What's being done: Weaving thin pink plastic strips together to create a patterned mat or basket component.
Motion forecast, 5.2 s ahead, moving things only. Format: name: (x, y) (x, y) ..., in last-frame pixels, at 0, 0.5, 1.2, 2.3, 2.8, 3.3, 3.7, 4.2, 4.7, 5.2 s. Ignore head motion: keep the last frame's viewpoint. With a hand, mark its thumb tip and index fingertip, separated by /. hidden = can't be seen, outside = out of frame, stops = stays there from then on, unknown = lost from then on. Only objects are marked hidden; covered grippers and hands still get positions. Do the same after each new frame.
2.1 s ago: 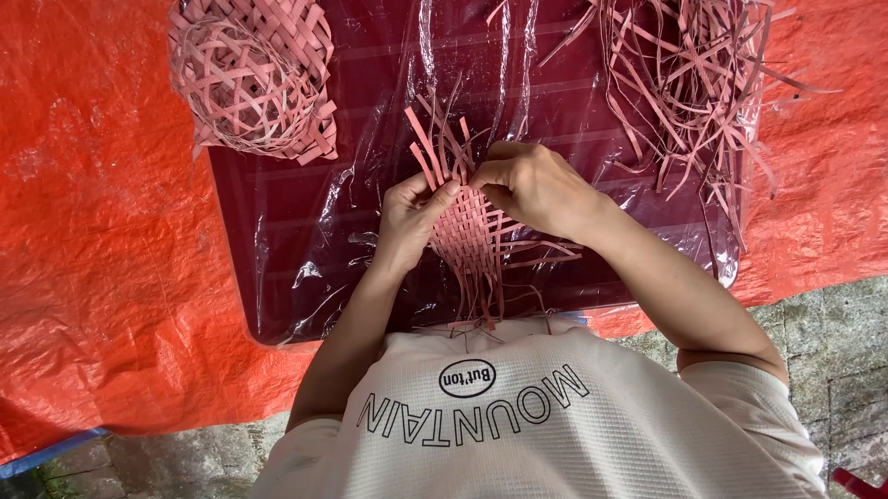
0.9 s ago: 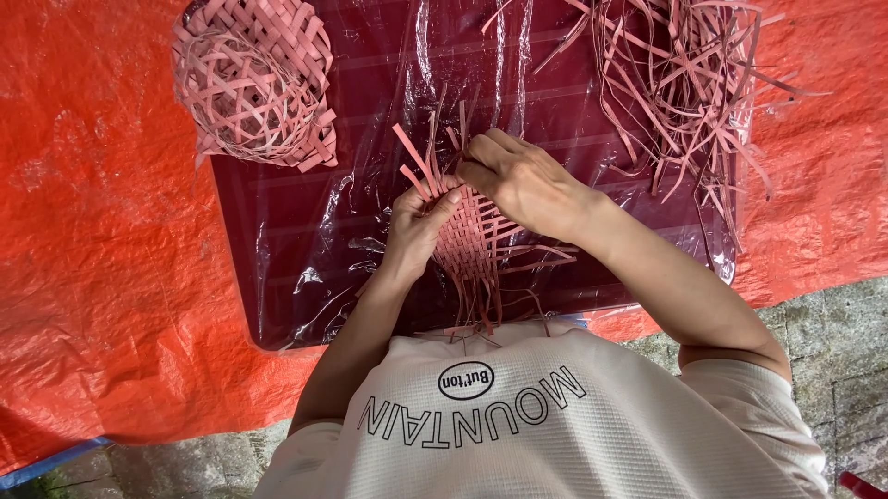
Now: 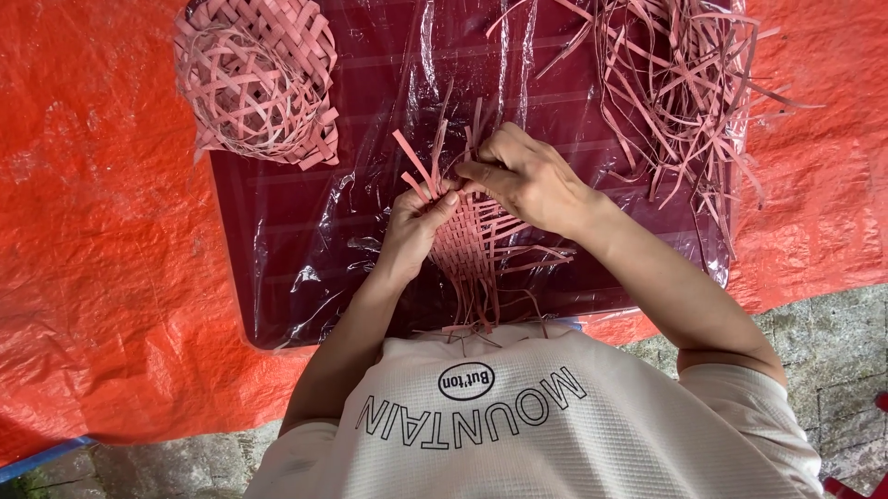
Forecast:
right hand: (468, 192)/(474, 175) (463, 188)/(470, 177) (467, 184)/(474, 178) (474, 186)/(474, 191) (463, 208)/(467, 193) (473, 197)/(472, 188) (467, 195)/(468, 184) (465, 191)/(462, 182) (463, 198)/(456, 180) (466, 200)/(472, 202)

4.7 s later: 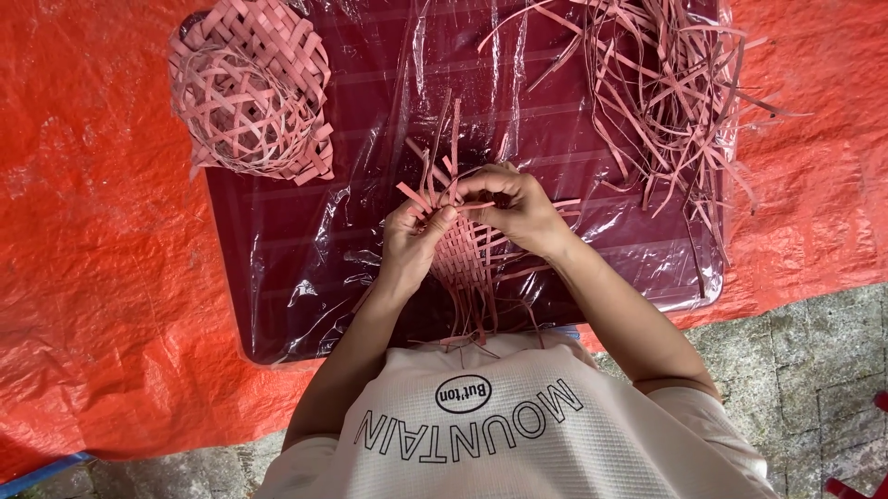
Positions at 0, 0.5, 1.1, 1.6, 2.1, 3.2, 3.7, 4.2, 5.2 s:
right hand: (458, 213)/(451, 195) (461, 214)/(467, 216) (462, 205)/(462, 199) (472, 214)/(462, 215) (476, 219)/(466, 224) (459, 206)/(464, 186) (472, 200)/(467, 198) (471, 213)/(465, 206) (477, 209)/(469, 204)

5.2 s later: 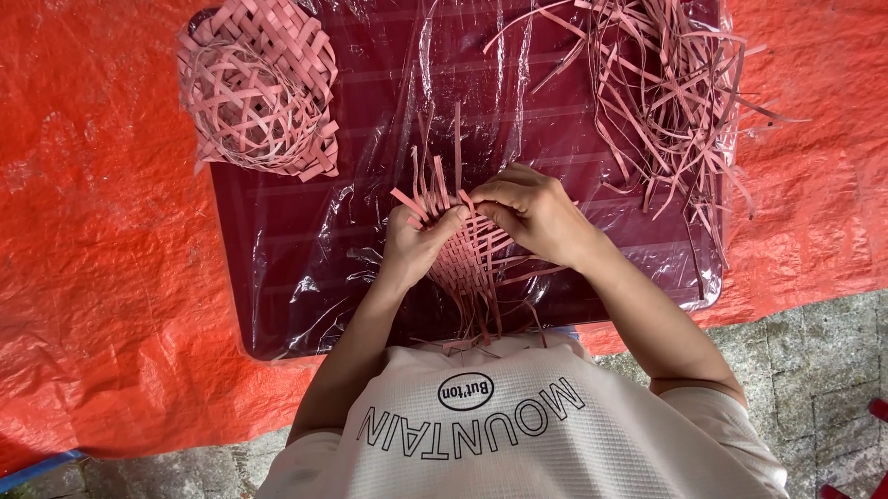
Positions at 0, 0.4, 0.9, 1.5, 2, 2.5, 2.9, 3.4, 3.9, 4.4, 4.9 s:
partly woven pink strip mat: (465, 252) (462, 251) (461, 243) (459, 244) (465, 246) (466, 245) (465, 249) (456, 221) (440, 197) (445, 201) (452, 203)
left hand: (468, 215)/(461, 210) (472, 211)/(455, 212) (445, 203)/(453, 223) (434, 203)/(438, 224) (459, 206)/(459, 222) (471, 204)/(467, 216) (473, 212)/(470, 215) (445, 180)/(444, 171) (415, 165)/(410, 159) (432, 163)/(429, 158) (429, 166)/(414, 176)
right hand: (481, 206)/(473, 201) (471, 207)/(465, 203) (491, 206)/(482, 210) (487, 207)/(477, 200) (488, 213)/(493, 210) (484, 210)/(483, 208) (476, 212)/(482, 212) (491, 167)/(488, 153) (454, 220)/(463, 178) (454, 219)/(456, 185) (486, 132)/(483, 83)

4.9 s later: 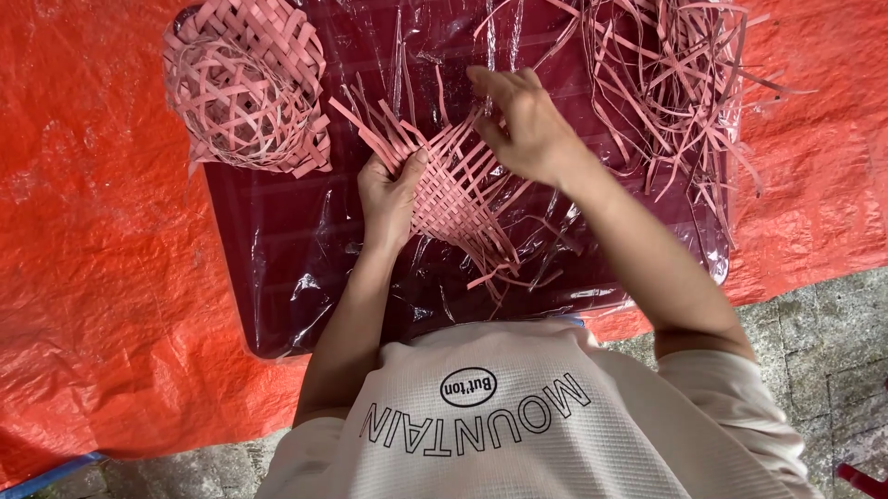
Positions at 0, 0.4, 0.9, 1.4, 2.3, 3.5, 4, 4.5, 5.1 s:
partly woven pink strip mat: (448, 194) (450, 202) (454, 210) (456, 213) (455, 222) (454, 224) stops
left hand: (423, 158)/(409, 169) (436, 160)/(429, 152) (453, 163)/(438, 164) (456, 177)/(450, 164) (458, 182)/(449, 178) (461, 180)/(448, 171) (449, 196)/(429, 182) (456, 200)/(443, 186) (452, 197)/(441, 188)
right hand: (479, 120)/(473, 69) (481, 134)/(467, 112) (505, 162)/(487, 143) (497, 165)/(487, 152) (500, 170)/(491, 160) (503, 192)/(500, 160) (500, 186)/(500, 158) (505, 190)/(506, 163) (501, 184)/(523, 170)

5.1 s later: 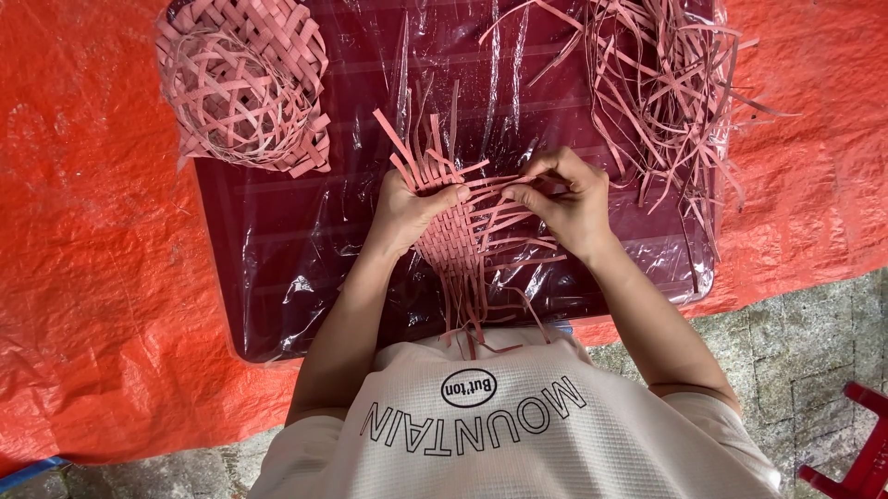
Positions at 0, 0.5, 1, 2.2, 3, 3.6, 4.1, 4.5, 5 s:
left hand: (451, 202)/(440, 192) (454, 205)/(441, 195) (468, 192)/(451, 176) (442, 192)/(431, 171) (458, 195)/(414, 177) (452, 205)/(450, 190) (466, 195)/(467, 184) stops
right hand: (504, 191)/(527, 178) (528, 167)/(542, 178) (532, 211)/(539, 207) (528, 177)/(534, 176) (500, 189)/(509, 189) (483, 183)/(488, 176) (482, 176)/(481, 175) (481, 174)/(479, 171) (484, 178)/(478, 168)

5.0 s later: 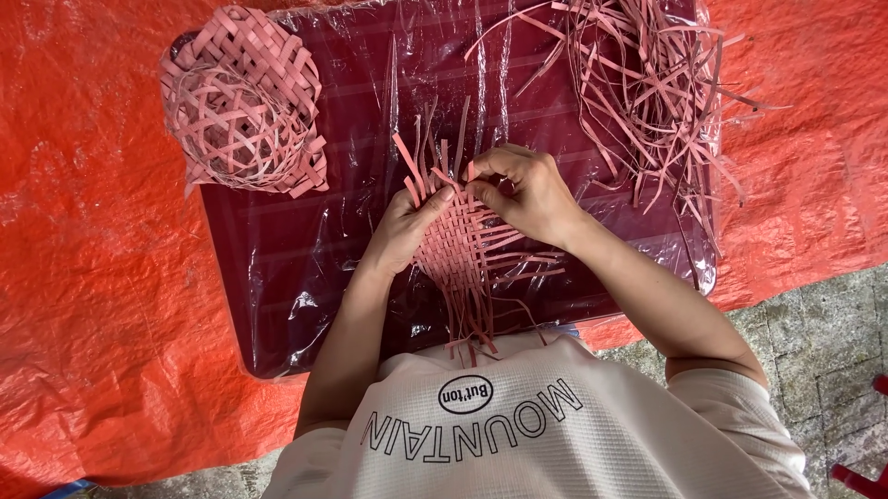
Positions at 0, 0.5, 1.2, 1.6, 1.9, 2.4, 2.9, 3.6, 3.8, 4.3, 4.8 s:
partly woven pink strip mat: (452, 241) (453, 242) (452, 242) (451, 243) (453, 245) (464, 229) (462, 196) (458, 189) (453, 185) (455, 189) (454, 192)
left hand: (453, 200)/(463, 198) (450, 206)/(457, 209) (465, 195)/(465, 209) (454, 199)/(464, 202) (457, 208)/(461, 210) (467, 189)/(439, 215) (454, 143)/(451, 145) (434, 155)/(400, 137) (420, 164)/(347, 125) (459, 204)/(448, 159) (457, 208)/(463, 161)
right hand: (472, 187)/(466, 178) (477, 191)/(476, 182) (482, 199)/(473, 187) (501, 202)/(508, 195) (492, 190)/(497, 188) (478, 155)/(468, 136) (503, 195)/(498, 179) (523, 195)/(498, 191) (507, 196)/(486, 181) (489, 196)/(479, 172) (504, 194)/(476, 182)

